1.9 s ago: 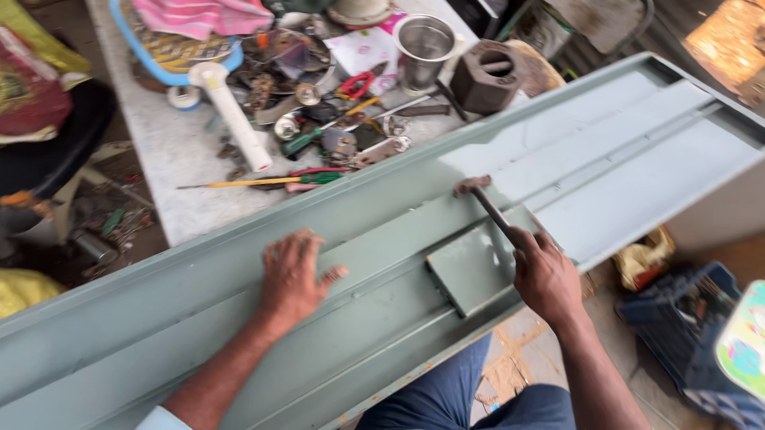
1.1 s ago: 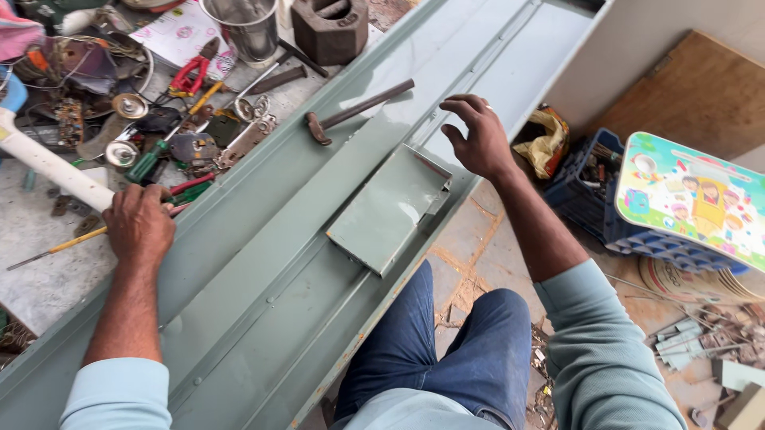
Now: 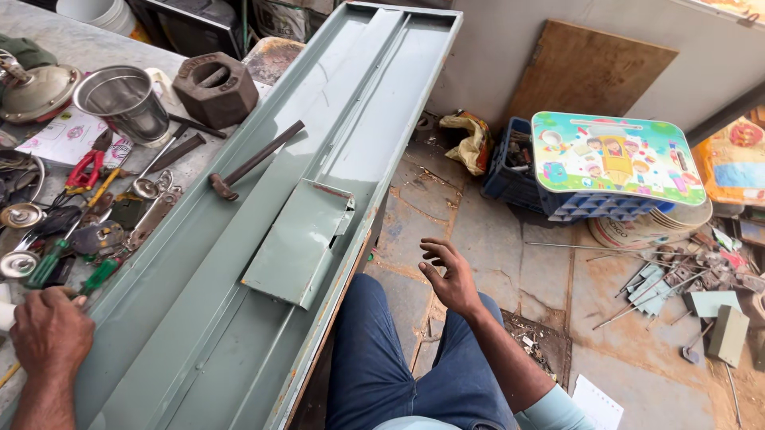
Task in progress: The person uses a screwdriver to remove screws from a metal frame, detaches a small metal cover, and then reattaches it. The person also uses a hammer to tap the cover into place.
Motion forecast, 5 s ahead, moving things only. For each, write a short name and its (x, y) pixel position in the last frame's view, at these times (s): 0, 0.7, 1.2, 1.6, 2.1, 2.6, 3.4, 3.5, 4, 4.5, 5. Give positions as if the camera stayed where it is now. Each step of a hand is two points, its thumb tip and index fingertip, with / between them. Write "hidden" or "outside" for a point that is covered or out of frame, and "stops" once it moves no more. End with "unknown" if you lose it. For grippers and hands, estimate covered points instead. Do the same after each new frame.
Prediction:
long screwdriver with yellow shaft and green handle: (14, 370) (321, 233) (416, 232) (425, 239) (426, 236) (425, 234) (442, 225) (446, 226) stops
left hand: (82, 291)/(67, 300) (391, 287)/(386, 273) (372, 218)/(351, 184) (366, 216)/(348, 190) (369, 215)/(349, 191) (374, 216)/(349, 189) (374, 218)/(350, 191) (374, 219)/(352, 192) (374, 226)/(352, 194) (378, 221)/(351, 192) (375, 228)/(347, 191)
right hand: (422, 264)/(422, 245) (392, 300)/(394, 260) (465, 285)/(458, 261) (481, 286)/(469, 261) (485, 281)/(472, 256) (489, 277)/(474, 252) (502, 247)/(486, 228) (503, 238)/(492, 229) (512, 245)/(486, 222) (509, 240)/(505, 225) (521, 254)/(492, 228)

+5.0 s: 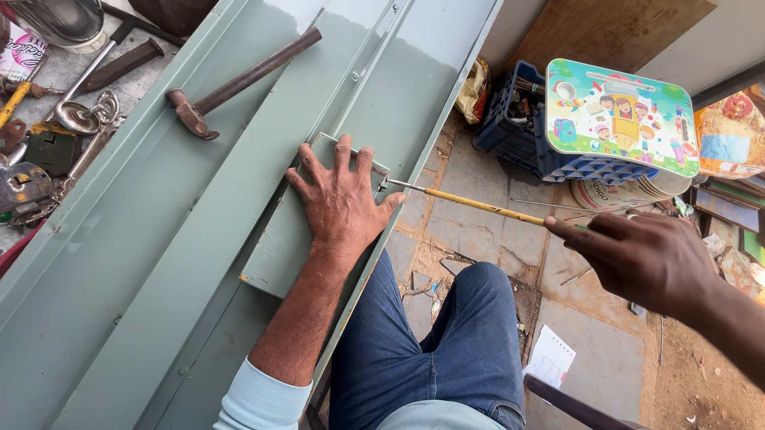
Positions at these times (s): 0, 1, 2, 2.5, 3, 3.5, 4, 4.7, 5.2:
long screwdriver with yellow shaft and green handle: (502, 211) (509, 214) (520, 211) (512, 215) stops
left hand: (397, 202)/(364, 151) (396, 205)/(365, 150) (396, 202)/(366, 149) (397, 193)/(367, 150) (390, 191)/(367, 152) (383, 191)/(368, 151) (385, 194)/(370, 154) stops
right hand: (579, 256)/(548, 222) (574, 237)/(579, 237) (589, 241)/(582, 213) (580, 255)/(580, 224) (580, 237)/(574, 230) (573, 252)/(575, 213) (576, 255)/(578, 227) (574, 249)/(571, 246) (571, 256)/(574, 228)

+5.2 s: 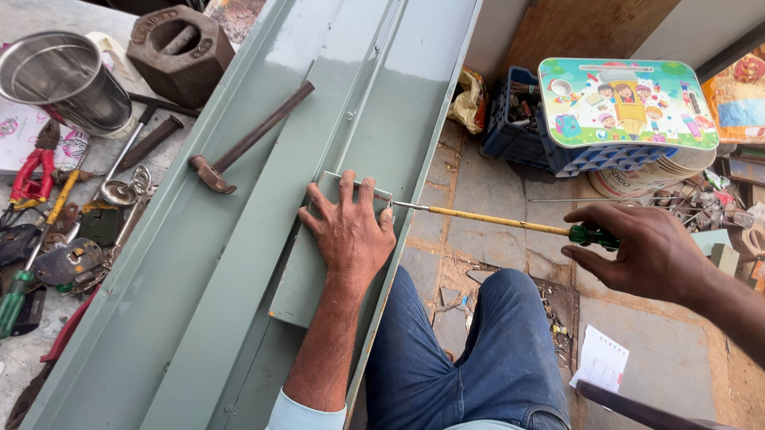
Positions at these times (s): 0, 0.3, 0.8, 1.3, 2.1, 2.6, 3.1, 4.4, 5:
right hand: (572, 252)/(572, 224) (569, 243)/(577, 250) (575, 241)/(581, 256) (575, 244)/(577, 225) (574, 241)/(586, 238) (577, 243)/(587, 240) (576, 246)/(585, 244) (577, 239)/(585, 236) (574, 251)/(574, 235)

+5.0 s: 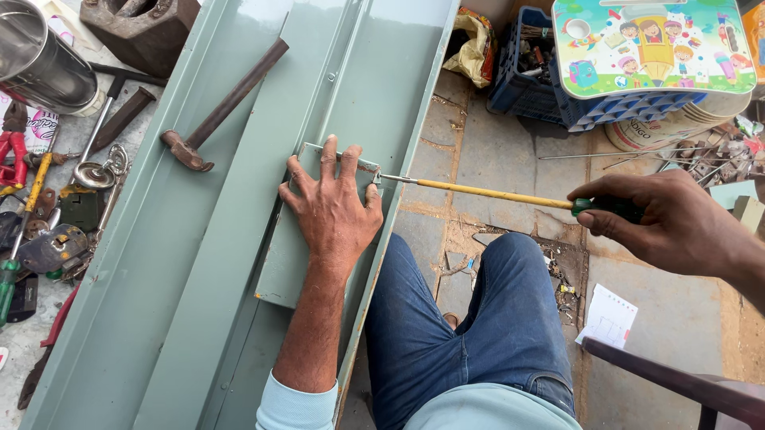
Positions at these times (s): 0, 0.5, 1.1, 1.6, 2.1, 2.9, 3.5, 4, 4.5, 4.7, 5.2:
long screwdriver with yellow shaft and green handle: (510, 196) (503, 196) (503, 190) (508, 196) (511, 194) (426, 100) (405, 107) stops
right hand: (581, 224)/(582, 206) (581, 225)/(554, 201) (568, 220)/(571, 194) (573, 209)/(570, 213) (572, 215)/(565, 184) (460, 146)/(449, 117) (394, 170)/(397, 162) (389, 181)/(390, 178) (388, 183)/(394, 173) (389, 182)/(393, 175) (387, 181)/(399, 178)

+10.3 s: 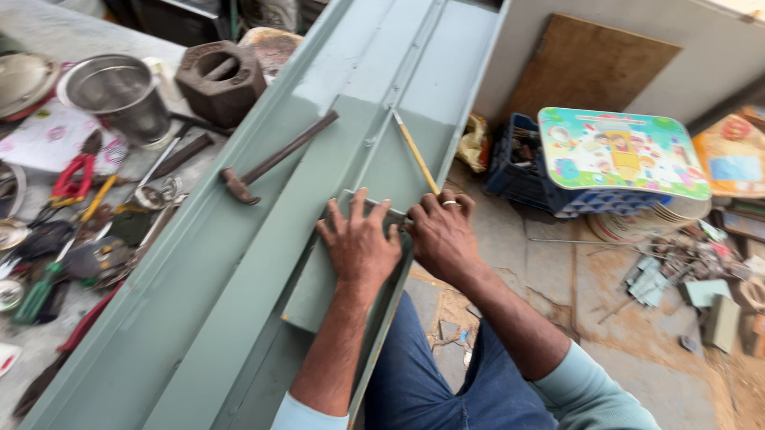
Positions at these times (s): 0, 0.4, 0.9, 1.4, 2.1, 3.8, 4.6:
left hand: (395, 231)/(386, 203) (391, 229)/(384, 201) (397, 235)/(389, 203) (392, 235)/(385, 206) (386, 217)/(356, 183) (356, 218)/(344, 190) (334, 212)/(321, 189)
right hand: (413, 229)/(417, 220) (410, 228)/(411, 218) (410, 231)/(420, 225) (413, 231)/(414, 225) (330, 207)/(328, 203) outside (485, 362)/(500, 360)

